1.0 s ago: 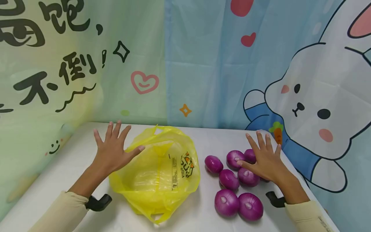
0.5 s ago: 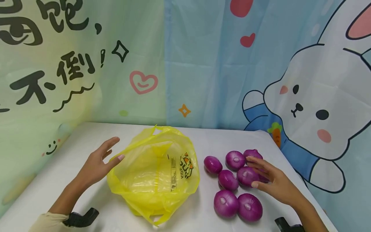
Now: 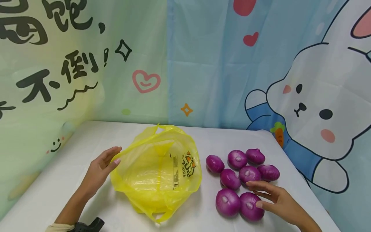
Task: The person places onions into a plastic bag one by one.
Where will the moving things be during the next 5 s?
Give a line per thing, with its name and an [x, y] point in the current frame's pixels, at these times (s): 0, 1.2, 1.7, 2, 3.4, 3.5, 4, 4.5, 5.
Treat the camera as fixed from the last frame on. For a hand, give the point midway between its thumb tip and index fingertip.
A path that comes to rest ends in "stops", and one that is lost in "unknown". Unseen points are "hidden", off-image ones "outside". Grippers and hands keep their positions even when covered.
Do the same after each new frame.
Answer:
purple onion: [251, 207] [256, 190] [236, 171] [226, 161] [174, 135] [172, 135] [161, 154] [158, 154] [158, 158]
left hand: [126, 152] [127, 149] [128, 149] [128, 149] [132, 151] [132, 151] [133, 152] stops
right hand: [253, 188] [258, 185] [239, 168] [229, 159] [180, 133] [177, 133] [164, 150] [161, 151] [161, 155]

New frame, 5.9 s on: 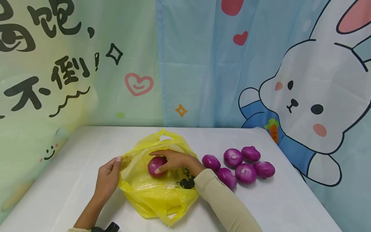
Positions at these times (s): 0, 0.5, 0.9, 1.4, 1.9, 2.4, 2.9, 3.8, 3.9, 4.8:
purple onion: [222, 200] [222, 200] [222, 200] [222, 200] [222, 200] [222, 200] [222, 200] [220, 196] [219, 193] [206, 171]
right hand: [158, 162] [162, 160] [179, 158] [203, 167] [222, 176] [236, 182] [230, 187] [224, 193] [223, 190] [211, 167]

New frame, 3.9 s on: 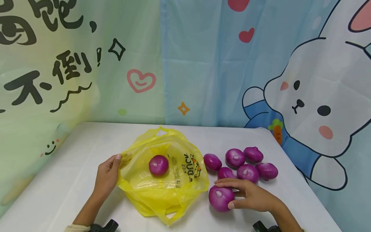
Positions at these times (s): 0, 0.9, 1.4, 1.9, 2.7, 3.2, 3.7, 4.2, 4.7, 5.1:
purple onion: [221, 198] [208, 174] [199, 165] [182, 158] [170, 156] [162, 164] [161, 168] [160, 176] [161, 179] [160, 179]
right hand: [224, 191] [212, 168] [204, 160] [188, 153] [175, 152] [168, 158] [166, 163] [164, 170] [164, 174] [165, 174]

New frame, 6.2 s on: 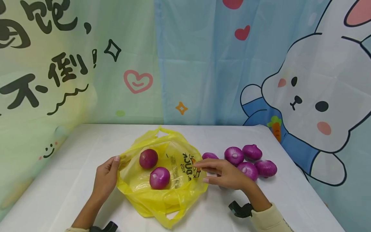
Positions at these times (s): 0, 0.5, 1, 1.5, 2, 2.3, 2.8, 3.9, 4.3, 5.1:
purple onion: [226, 176] [226, 176] [226, 176] [226, 176] [226, 175] [226, 175] [227, 174] [215, 158] [206, 153] [183, 146]
right hand: [203, 171] [220, 172] [231, 172] [229, 174] [228, 174] [227, 174] [229, 172] [221, 156] [213, 151] [190, 143]

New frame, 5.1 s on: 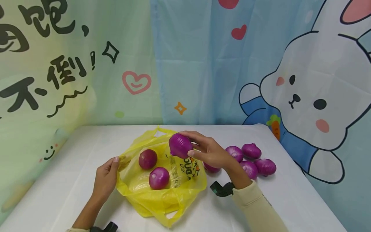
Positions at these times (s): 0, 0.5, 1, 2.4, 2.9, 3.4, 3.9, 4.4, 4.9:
purple onion: [180, 146] [168, 154] [165, 156] [166, 164] stops
right hand: [188, 142] [174, 150] [170, 152] [170, 158] [175, 161] [196, 157] [216, 149] [213, 153] [211, 161]

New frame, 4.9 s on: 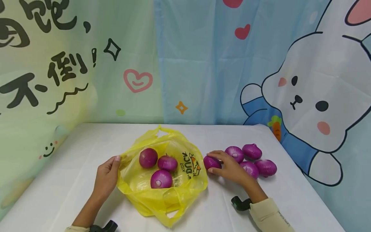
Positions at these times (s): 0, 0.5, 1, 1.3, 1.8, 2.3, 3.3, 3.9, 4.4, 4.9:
small purple onion: [212, 163] [211, 153] [203, 143] [198, 139] [184, 141] [170, 154] [174, 156] [173, 163] [171, 167] [173, 170]
right hand: [211, 161] [212, 149] [209, 139] [205, 135] [192, 137] [177, 148] [177, 152] [176, 157] [174, 161] [188, 160]

